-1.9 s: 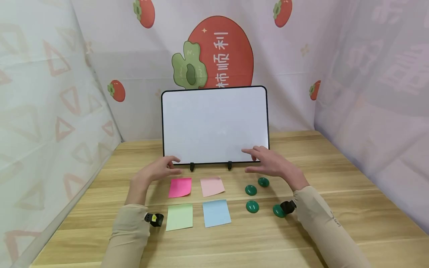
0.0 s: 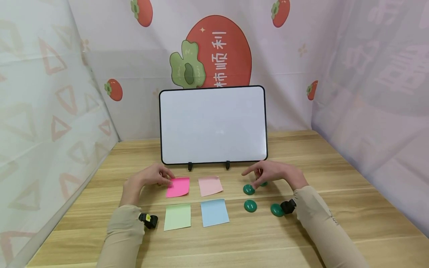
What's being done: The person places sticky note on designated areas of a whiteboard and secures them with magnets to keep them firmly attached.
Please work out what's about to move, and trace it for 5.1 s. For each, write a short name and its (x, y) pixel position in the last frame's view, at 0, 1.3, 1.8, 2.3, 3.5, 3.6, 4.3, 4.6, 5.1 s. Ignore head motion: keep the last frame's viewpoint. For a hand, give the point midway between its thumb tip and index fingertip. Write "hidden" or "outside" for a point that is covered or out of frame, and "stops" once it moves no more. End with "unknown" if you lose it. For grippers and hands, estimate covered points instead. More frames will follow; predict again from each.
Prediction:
bright pink sticky note: (178, 188) (177, 188) (177, 188) (177, 188) (182, 178) (183, 176) (187, 162) (186, 154) (184, 141)
round green magnet: (249, 189) (249, 189) (249, 190) (247, 189) (247, 190) (247, 190) (246, 186) (244, 183) (242, 181)
left hand: (172, 183) (168, 185) (168, 185) (169, 186) (171, 178) (171, 175) (175, 164) (175, 155) (174, 140)
right hand: (248, 183) (249, 191) (249, 191) (248, 191) (247, 192) (247, 192) (247, 188) (245, 186) (242, 184)

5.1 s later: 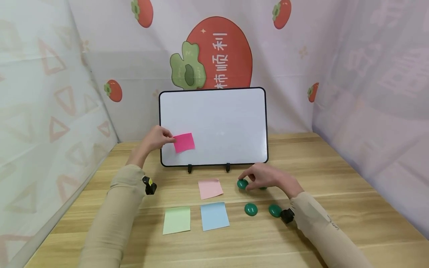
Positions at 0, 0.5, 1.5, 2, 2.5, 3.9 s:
round green magnet: (243, 184) (239, 182) (215, 154) (202, 146) (192, 136) (185, 133)
left hand: (174, 142) (175, 137) (176, 134) stops
right hand: (243, 187) (240, 185) (215, 157) (202, 148) (192, 139) (185, 132)

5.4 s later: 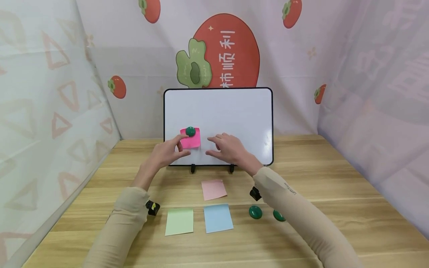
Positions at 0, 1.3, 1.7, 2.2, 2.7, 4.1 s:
left hand: (188, 145) (185, 165) (186, 175) (185, 188) (180, 201) (175, 214)
right hand: (207, 147) (228, 167) (230, 172) (233, 182) (237, 199) (252, 209)

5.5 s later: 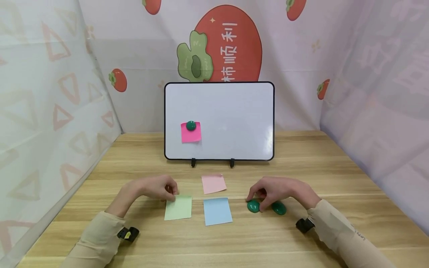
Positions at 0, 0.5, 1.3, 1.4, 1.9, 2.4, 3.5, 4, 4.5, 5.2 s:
light green sticky note: (178, 208) (178, 204) (182, 192) (182, 192) (188, 187) (196, 171) (210, 144) (213, 136) (215, 132) (215, 131)
round green magnet: (253, 205) (250, 200) (248, 198) (248, 198) (248, 198) (248, 198) (246, 190) (244, 188) (241, 183) (230, 153)
left hand: (172, 201) (177, 194) (177, 183) (178, 183) (182, 178) (189, 163) (204, 138) (207, 129) (210, 125) (211, 123)
right hand: (254, 208) (251, 202) (249, 200) (249, 200) (249, 200) (249, 200) (247, 193) (245, 191) (242, 186) (231, 156)

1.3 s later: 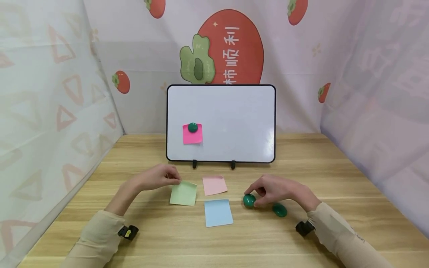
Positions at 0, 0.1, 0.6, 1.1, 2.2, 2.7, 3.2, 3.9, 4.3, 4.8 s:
light green sticky note: (184, 194) (184, 193) (189, 188) (197, 172) (211, 146) (214, 138) (217, 134) stops
round green magnet: (249, 200) (249, 200) (249, 200) (249, 200) (247, 192) (245, 190) (242, 185) (231, 155) (227, 144) (222, 128)
left hand: (179, 184) (179, 185) (184, 180) (191, 165) (205, 140) (209, 131) (211, 127) stops
right hand: (250, 202) (250, 202) (250, 202) (250, 202) (248, 195) (246, 193) (243, 188) (232, 158) (228, 145) (223, 130)

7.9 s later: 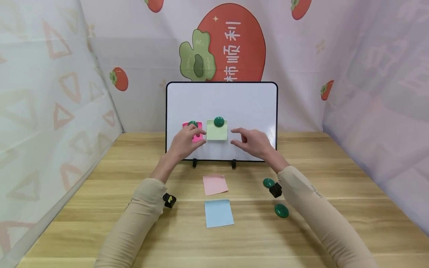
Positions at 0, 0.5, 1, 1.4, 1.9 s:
left hand: (205, 139) (205, 147) (206, 158) (205, 164) (206, 174)
right hand: (231, 138) (238, 146) (246, 155) (248, 156) (253, 163)

